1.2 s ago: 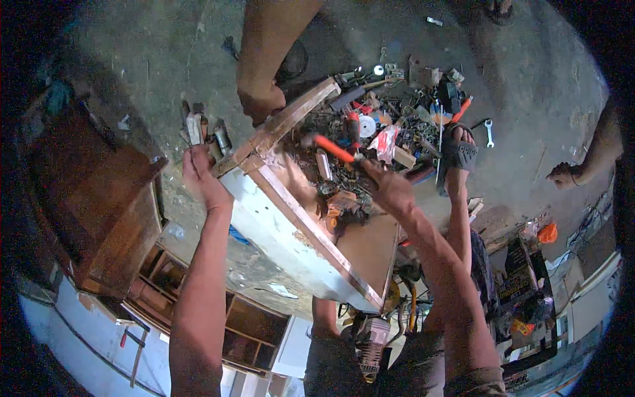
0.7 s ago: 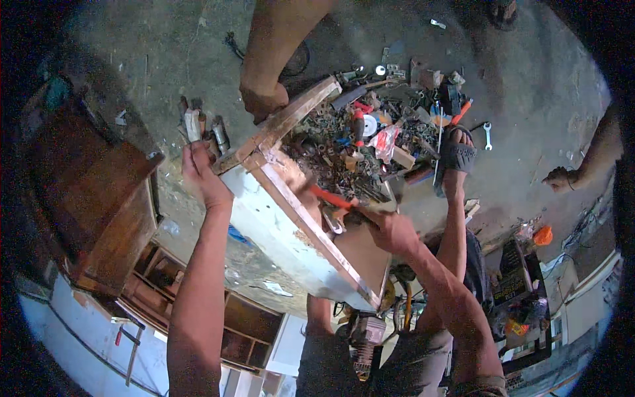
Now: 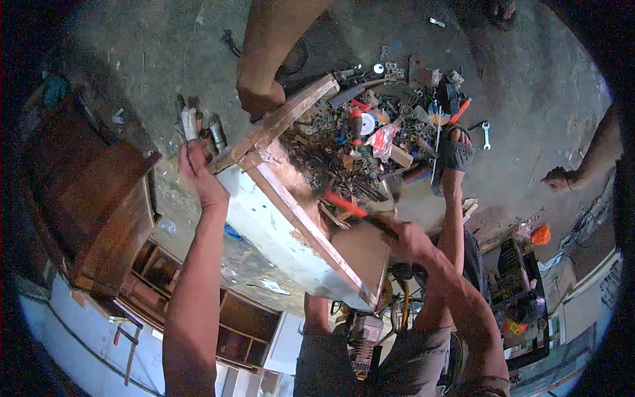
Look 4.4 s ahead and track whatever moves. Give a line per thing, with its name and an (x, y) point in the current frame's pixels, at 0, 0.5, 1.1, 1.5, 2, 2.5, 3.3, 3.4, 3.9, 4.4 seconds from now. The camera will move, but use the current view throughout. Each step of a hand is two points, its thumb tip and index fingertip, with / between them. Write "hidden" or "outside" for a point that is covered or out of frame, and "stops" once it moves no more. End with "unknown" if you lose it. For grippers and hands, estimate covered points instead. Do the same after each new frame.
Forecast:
hammer with orange and black handle: (350, 207) (336, 180) (320, 175) (334, 200) (319, 161) (363, 193) (332, 176) (326, 175) (326, 175) hidden
white-fronted wooden drawer: (300, 218) (299, 220) (302, 219) (299, 220) (300, 219) (296, 219) (306, 217) (295, 221) (296, 249) (261, 295)
left hand: (192, 140)/(199, 136) (188, 143)/(197, 143) (194, 140)/(201, 139) (192, 144)/(201, 142) (193, 141)/(202, 139) (188, 144)/(199, 144) (202, 137)/(211, 136) (196, 139)/(206, 139) (200, 133)/(207, 128) (259, 244)/(255, 232)
right hand: (388, 237)/(380, 217) (361, 208)/(361, 199) (341, 200)/(343, 190) (361, 231)/(362, 220) (341, 188)/(345, 174) (395, 228)/(395, 217) (377, 201)/(384, 185) (390, 211)/(396, 194) (494, 254)/(497, 236) (511, 259)/(509, 254)

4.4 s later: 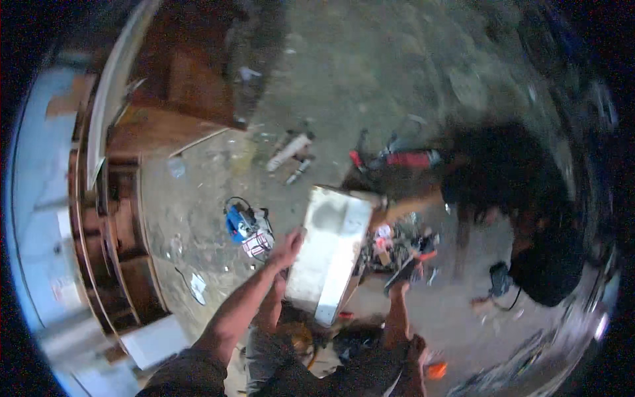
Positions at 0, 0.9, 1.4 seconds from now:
white-fronted wooden drawer: (335, 253) (219, 303) hidden
left hand: (300, 240)/(297, 234) (218, 328)/(225, 328) (157, 375)/(156, 371)
right hand: (416, 335)/(415, 333) (182, 266)/(195, 245) (177, 246)/(182, 241)

